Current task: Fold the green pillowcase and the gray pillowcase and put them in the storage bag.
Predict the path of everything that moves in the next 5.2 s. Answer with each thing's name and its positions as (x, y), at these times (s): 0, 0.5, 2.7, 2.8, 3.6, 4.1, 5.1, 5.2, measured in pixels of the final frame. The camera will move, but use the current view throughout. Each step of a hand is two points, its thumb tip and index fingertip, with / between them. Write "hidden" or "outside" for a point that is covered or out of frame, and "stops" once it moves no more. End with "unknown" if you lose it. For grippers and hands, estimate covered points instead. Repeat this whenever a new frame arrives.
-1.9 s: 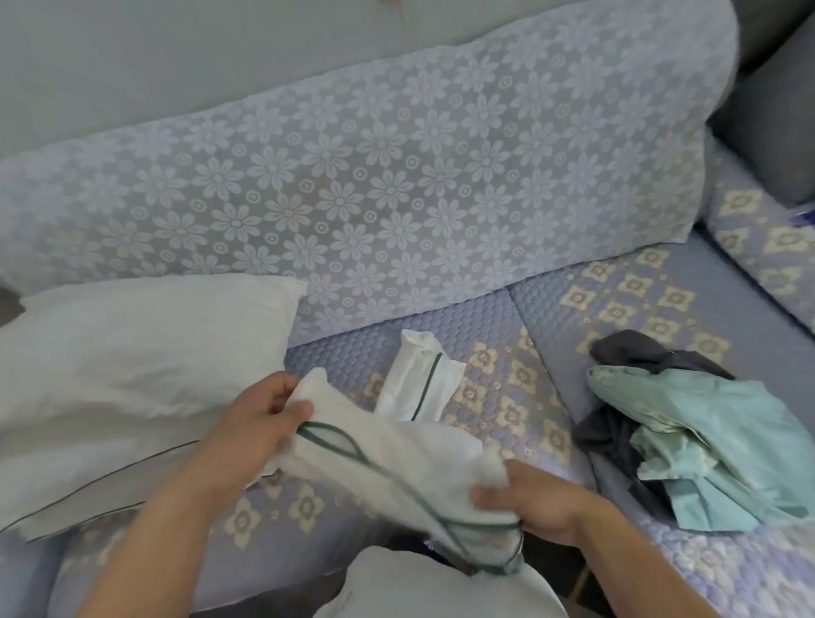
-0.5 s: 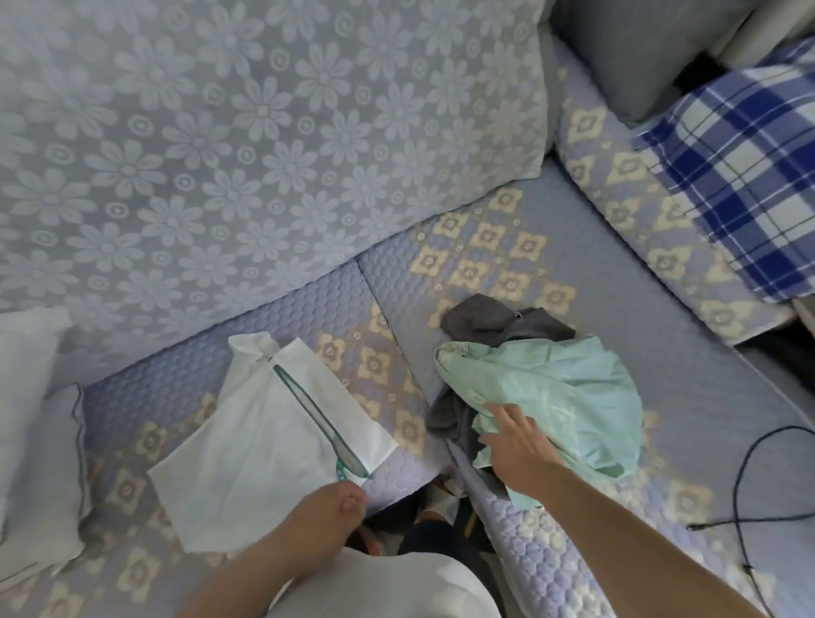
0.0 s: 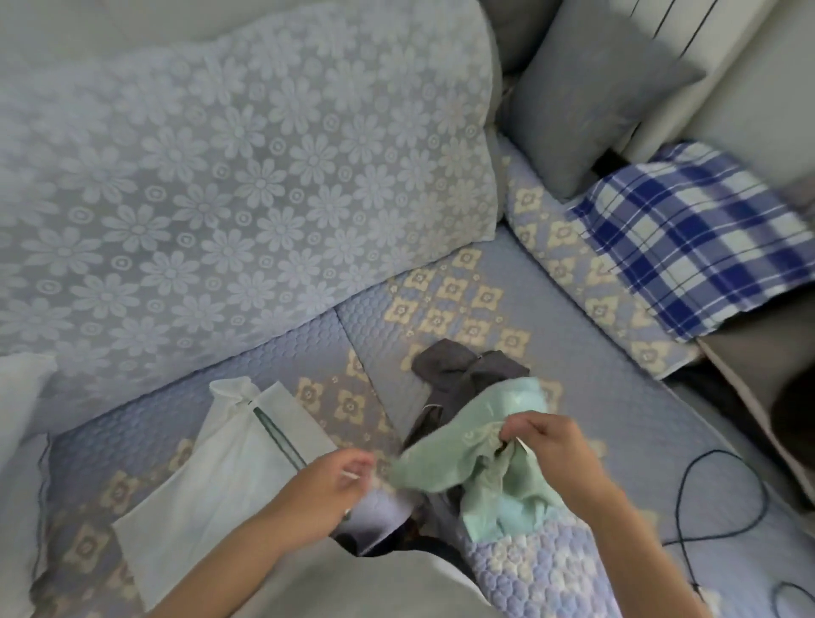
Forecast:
green pillowcase: (486, 459) (424, 388) hidden (352, 467) (323, 504) (287, 420) (312, 441) (330, 460)
left hand: (374, 476)/(382, 453) (358, 378)/(337, 306) unknown
right hand: (508, 419)/(504, 438) (461, 237)/(433, 231) unknown

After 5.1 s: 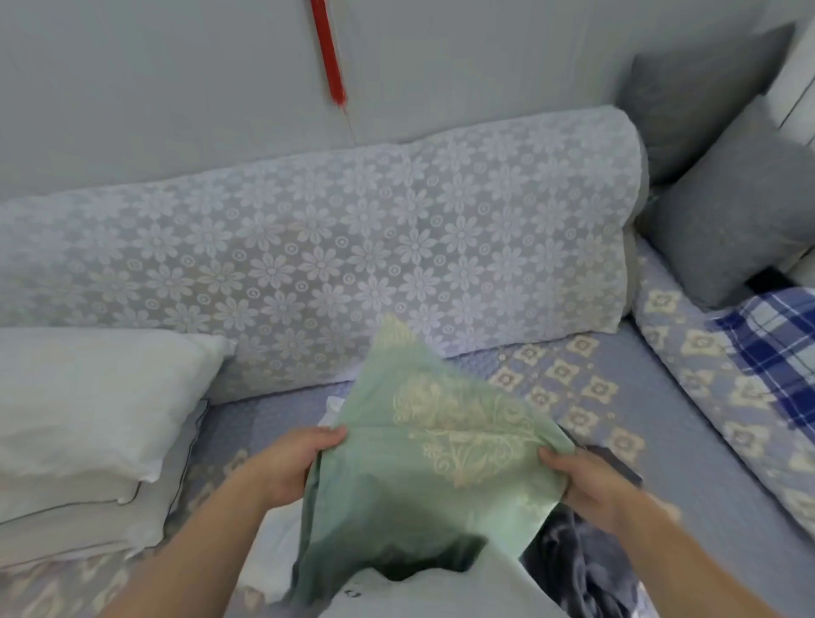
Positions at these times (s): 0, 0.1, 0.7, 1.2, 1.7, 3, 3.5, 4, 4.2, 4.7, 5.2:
white mesh storage bag with green zipper: (278, 548) (278, 548) (278, 548) (278, 548) (278, 548) (334, 464) (313, 459) (291, 446) (290, 447) (313, 455) (323, 418)
green pillowcase: (427, 465) (435, 489) (443, 400) (417, 445) (415, 495) (446, 491) (407, 484) (381, 517) (359, 526) (369, 537) (354, 491)
left hand: (355, 439)/(364, 452) (341, 425)/(360, 436) (379, 369)/(360, 384) (369, 386)/(389, 356) (421, 491)/(421, 460) (382, 497)/(362, 493) (344, 503)/(346, 517) (340, 493)/(334, 499) (336, 491)/(334, 503) (359, 448)/(353, 438) (332, 427)/(321, 435)
right hand: (533, 463)/(522, 460) (543, 451)/(540, 453) (499, 386)/(502, 404) (440, 433)/(427, 388) (408, 505)/(409, 496) (444, 509)/(455, 504) (422, 511)/(423, 495) (359, 499)/(347, 491) (340, 511)/(340, 503) (376, 546)/(379, 556) (376, 503)/(377, 514)

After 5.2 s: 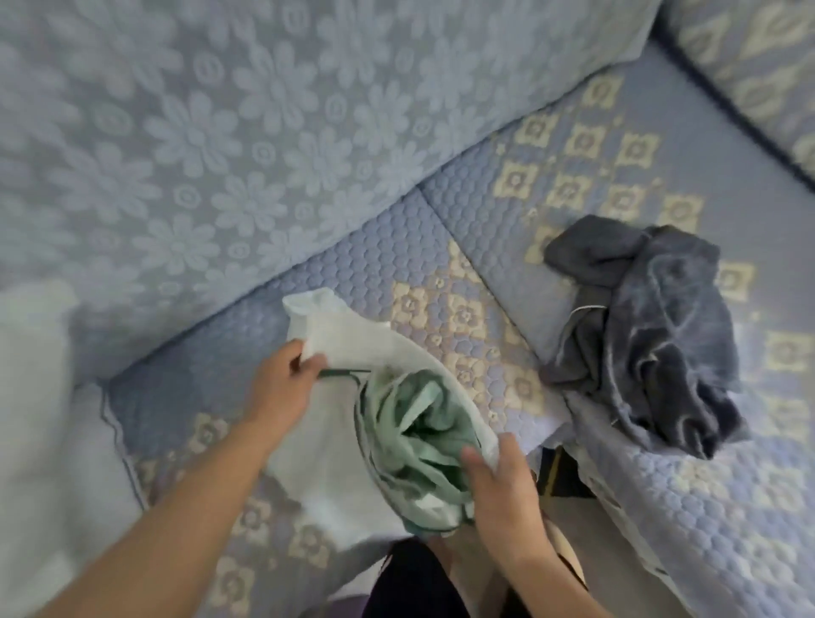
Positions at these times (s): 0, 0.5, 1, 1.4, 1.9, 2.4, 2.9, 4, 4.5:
green pillowcase: (418, 440) (384, 441) hidden hidden hidden hidden hidden hidden hidden
gray pillowcase: (669, 338) (669, 338) (669, 338) (669, 338) (669, 338) (669, 338) (669, 338) (669, 338) (669, 319)
left hand: (328, 356)/(315, 374) (49, 421)/(85, 461) unknown
right hand: (466, 446)/(476, 461) (772, 252)/(769, 289) (638, 357)/(575, 325) unknown

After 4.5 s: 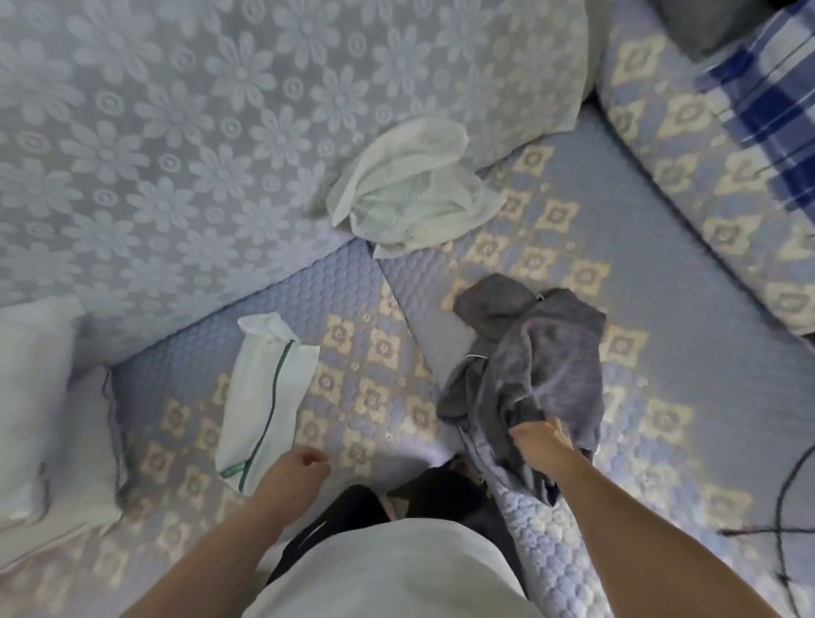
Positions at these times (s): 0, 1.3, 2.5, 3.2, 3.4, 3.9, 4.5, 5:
gray pillowcase: (541, 376) hidden hidden outside outside outside (370, 531) (289, 534)
left hand: (324, 467)/(328, 460) (163, 184)/outside unknown

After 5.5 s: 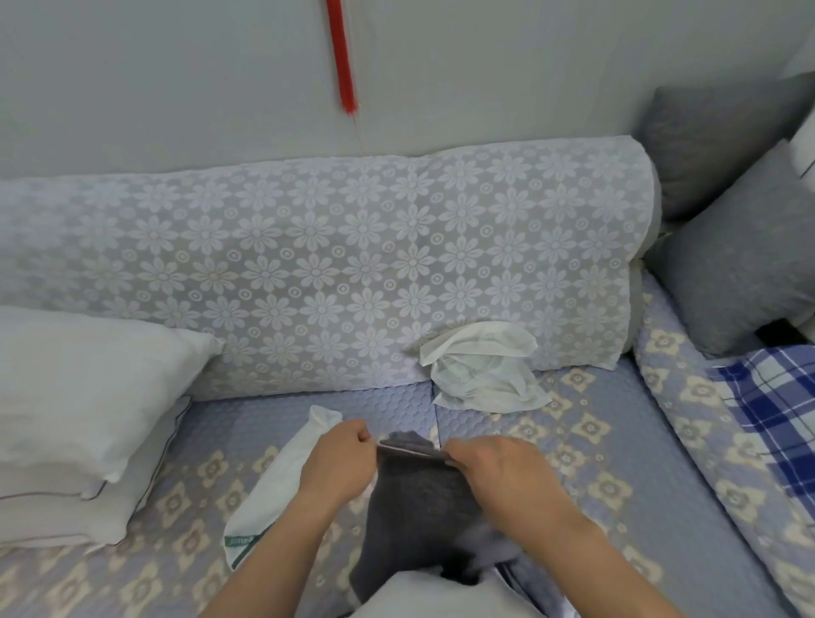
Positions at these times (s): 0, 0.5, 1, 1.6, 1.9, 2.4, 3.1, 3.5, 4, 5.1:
gray pillowcase: (420, 510) (456, 474) (539, 467) (495, 371) (520, 595) (412, 383) (319, 463) (301, 420) (267, 469) (358, 495)
left hand: (362, 439)/(366, 452) (306, 411)/(310, 413) (504, 522)/(488, 444) (356, 280)/(360, 277) (318, 466)/(321, 472) (250, 371)/(260, 362) (221, 388)/(222, 388) (159, 406)/(176, 388) (261, 518)/(278, 484) (238, 501)/(269, 471)
right hand: (482, 502)/(473, 479) (544, 432)/(541, 443) (522, 394)/(512, 407) (672, 374)/(664, 359) (587, 582)/(594, 577) (583, 416)/(573, 403) (489, 493)/(492, 481) (463, 494)/(467, 470) (313, 460)/(313, 441) (462, 514)/(467, 514)

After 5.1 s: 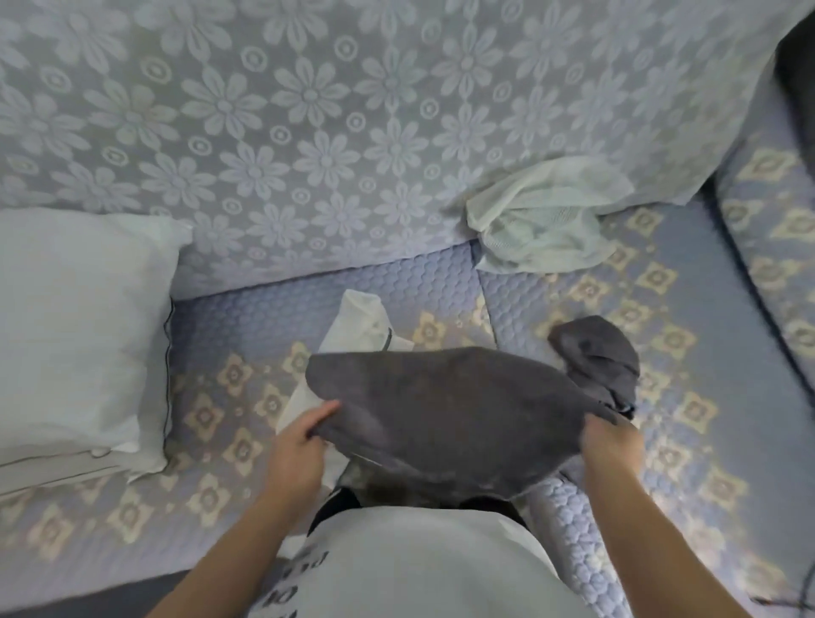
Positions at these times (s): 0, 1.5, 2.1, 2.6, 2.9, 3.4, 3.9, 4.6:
gray pillowcase: (458, 418) (377, 464) (409, 361) (446, 411) (436, 387) (439, 390) (483, 389) (437, 372)
folded white mesh bag with green zipper: (346, 344) (346, 344) (346, 344) (346, 344) (346, 344) (346, 344) (346, 344) (337, 376)
left hand: (312, 446)/(339, 407) (312, 532)/(323, 558) (255, 349)/(279, 343) (367, 436)/(379, 427) (341, 405)/(319, 395) (291, 475)/(274, 452) (312, 453)/(298, 426) (302, 455)/(307, 460)
right hand: (590, 424)/(587, 418) (414, 468)/(375, 394) (544, 393)/(550, 398) (523, 416)/(526, 413) (445, 391)/(434, 358) (424, 406)/(419, 383) (472, 394)/(472, 411) (408, 430)/(429, 420)

